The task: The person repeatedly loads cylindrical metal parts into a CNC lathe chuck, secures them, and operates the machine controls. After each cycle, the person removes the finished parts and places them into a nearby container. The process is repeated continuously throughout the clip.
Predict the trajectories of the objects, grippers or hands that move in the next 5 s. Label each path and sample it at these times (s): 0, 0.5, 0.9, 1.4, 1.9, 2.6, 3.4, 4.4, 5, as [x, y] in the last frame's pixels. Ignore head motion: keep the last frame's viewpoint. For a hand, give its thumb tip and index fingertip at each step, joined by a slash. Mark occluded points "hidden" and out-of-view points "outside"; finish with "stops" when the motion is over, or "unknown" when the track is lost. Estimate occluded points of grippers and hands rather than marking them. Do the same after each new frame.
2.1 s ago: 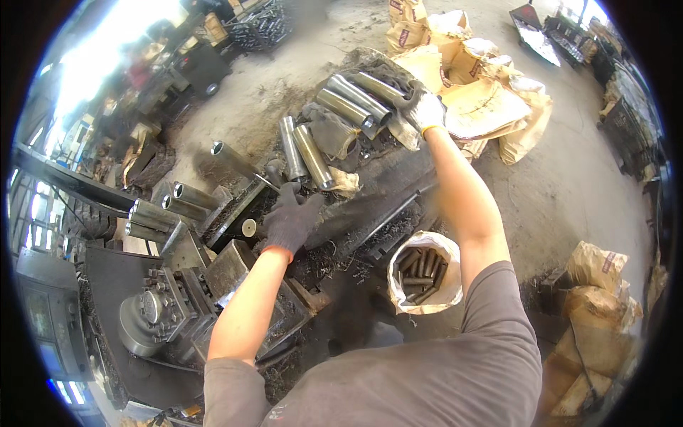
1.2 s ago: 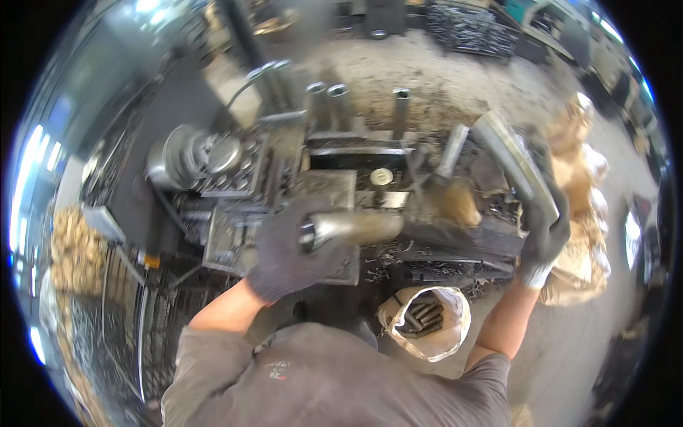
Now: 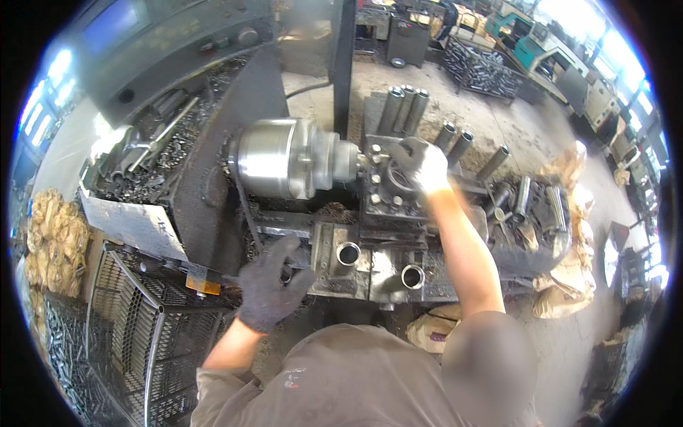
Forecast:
left hand: [321, 274]/[299, 235] [270, 33]/[247, 30] [264, 22]/[240, 18] [259, 23]/[232, 23] [274, 21]/[252, 15] [128, 71]/[122, 78] [164, 25]/[149, 38] [210, 298]/[204, 296] [280, 276]/[274, 269]
right hand: [394, 146]/[402, 148] [399, 149]/[403, 148] [404, 148]/[405, 146] [404, 150]/[409, 153] [407, 159]/[408, 156] [418, 161]/[422, 160] [421, 161]/[424, 161] [412, 162]/[416, 159] [370, 171]/[358, 166]

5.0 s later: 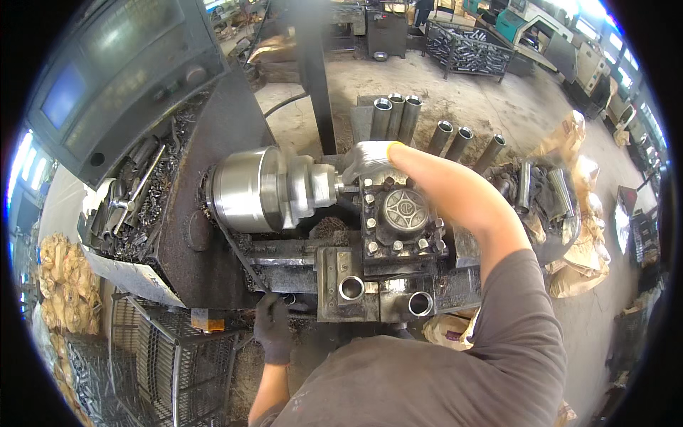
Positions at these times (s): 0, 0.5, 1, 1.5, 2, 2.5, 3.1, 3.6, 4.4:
steel tube: [350, 289] [350, 289] [350, 289] [341, 286] [362, 198] [369, 180] [344, 188] [348, 188] [342, 187]
steel tube: [339, 184] [353, 168] [444, 171] hidden hidden hidden hidden hidden hidden
left hand: [281, 306]/[275, 300] [338, 207]/[343, 163] [339, 197]/[340, 168] [357, 297]/[352, 280] [352, 233]/[344, 207] [274, 319]/[278, 318] [217, 339]/[224, 339] [221, 334]/[220, 338] [172, 199]/[146, 175]
right hand: [358, 187]/[345, 184] [353, 187]/[346, 196] [472, 188]/[468, 181] [501, 323]/[505, 327] [391, 182]/[376, 168] [398, 184]/[391, 178] [357, 206]/[374, 196] [355, 205]/[356, 205] [397, 178]/[399, 172]

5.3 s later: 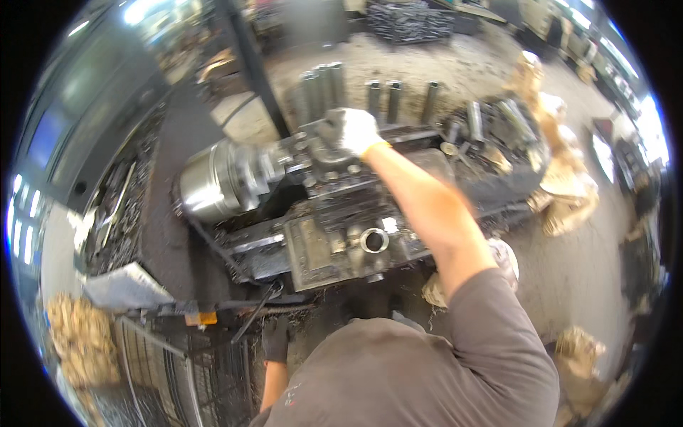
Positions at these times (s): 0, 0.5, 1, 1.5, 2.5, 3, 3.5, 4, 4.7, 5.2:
steel tube: hidden [532, 122] [516, 116] [526, 99] [303, 247] [303, 253] stops
left hand: [287, 313]/[291, 323] [304, 341]/[304, 347] [332, 366]/[329, 368] [335, 360]/[331, 360] [322, 254]/[302, 244] [211, 260]/[190, 242] [165, 74]/[150, 78] [157, 77]/[141, 76] [161, 74]/[147, 79] [76, 164]/[73, 175]
right hand: [317, 131]/[325, 131] [439, 113]/[439, 108] [520, 130]/[521, 128] [533, 104]/[534, 95] [313, 139]/[321, 125] [319, 131]/[326, 126] [324, 129]/[328, 126] [326, 124]/[332, 126] [327, 139]/[326, 134] [346, 130]/[350, 129]

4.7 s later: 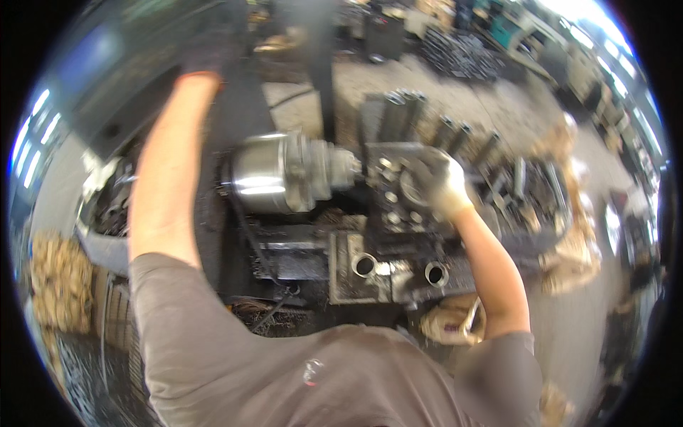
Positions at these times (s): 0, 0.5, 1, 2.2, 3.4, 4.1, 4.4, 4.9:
steel tube: [357, 169] [357, 169] [357, 169] [357, 169] [357, 169] [369, 155] [440, 150] [504, 313]
left hand: [250, 34]/[228, 34] [116, 100]/[107, 112] [149, 38]/[130, 44] [185, 169]/[174, 166] [313, 268]/[301, 260] [356, 183]/[357, 150] [356, 181]/[361, 156] [340, 259]/[346, 235]
right hand: [411, 165]/[408, 159] [426, 161]/[427, 160] [426, 161]/[426, 162] [428, 159]/[429, 160] [365, 176]/[354, 169] [366, 175]/[361, 178] [449, 169]/[444, 156] [497, 323]/[497, 324]

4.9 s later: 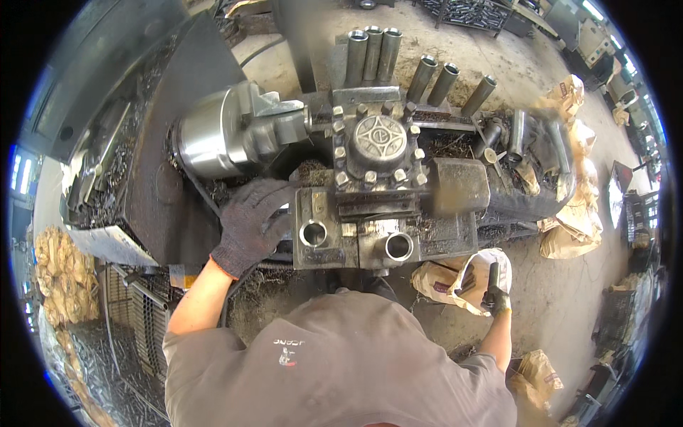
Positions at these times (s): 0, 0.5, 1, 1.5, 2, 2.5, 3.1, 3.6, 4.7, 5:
steel tube: [314, 234] [300, 195] [340, 96] [335, 121] [322, 118] [323, 116] [313, 118] stops
left hand: [290, 224]/[295, 197] [321, 222]/[319, 209] [268, 215]/[267, 211] [218, 290]/[225, 290] [190, 300]/[198, 294] [197, 294]/[201, 290] [137, 185]/[113, 167] [144, 93]/[122, 73] [291, 302]/[290, 304] [295, 319]/[292, 315]
right hand: [487, 290]/[486, 291] [455, 155]/[436, 113] [379, 106]/[381, 93] [355, 119]/[348, 121] [339, 133]/[335, 135] [339, 129]/[333, 138] [372, 107]/[378, 99] [368, 99]/[374, 100] [355, 92]/[363, 92] [356, 92]/[362, 95]

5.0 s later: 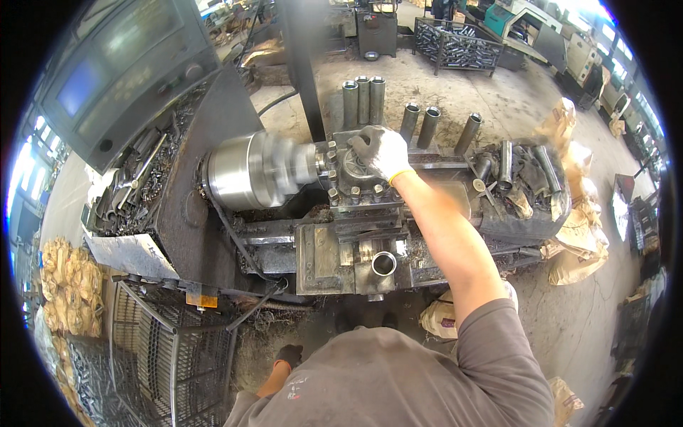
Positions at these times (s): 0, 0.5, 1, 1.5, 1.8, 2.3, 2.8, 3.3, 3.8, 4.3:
left hand: [302, 354]/[300, 350] [303, 349]/[299, 347] [301, 356]/[300, 351] [303, 349]/[303, 349] [303, 342]/[302, 340] [221, 241]/[215, 231] [206, 60]/[191, 59] [207, 55]/[192, 52] [210, 49]/[194, 51] [108, 120]/[103, 128]
right hand: [355, 139]/[361, 141] [352, 140]/[360, 140] [354, 139]/[360, 140] [357, 139]/[363, 139] [358, 140]/[363, 139] [361, 138]/[366, 139] [366, 141]/[371, 140] [365, 144]/[368, 141] [369, 152]/[373, 151] [379, 151]/[386, 149]

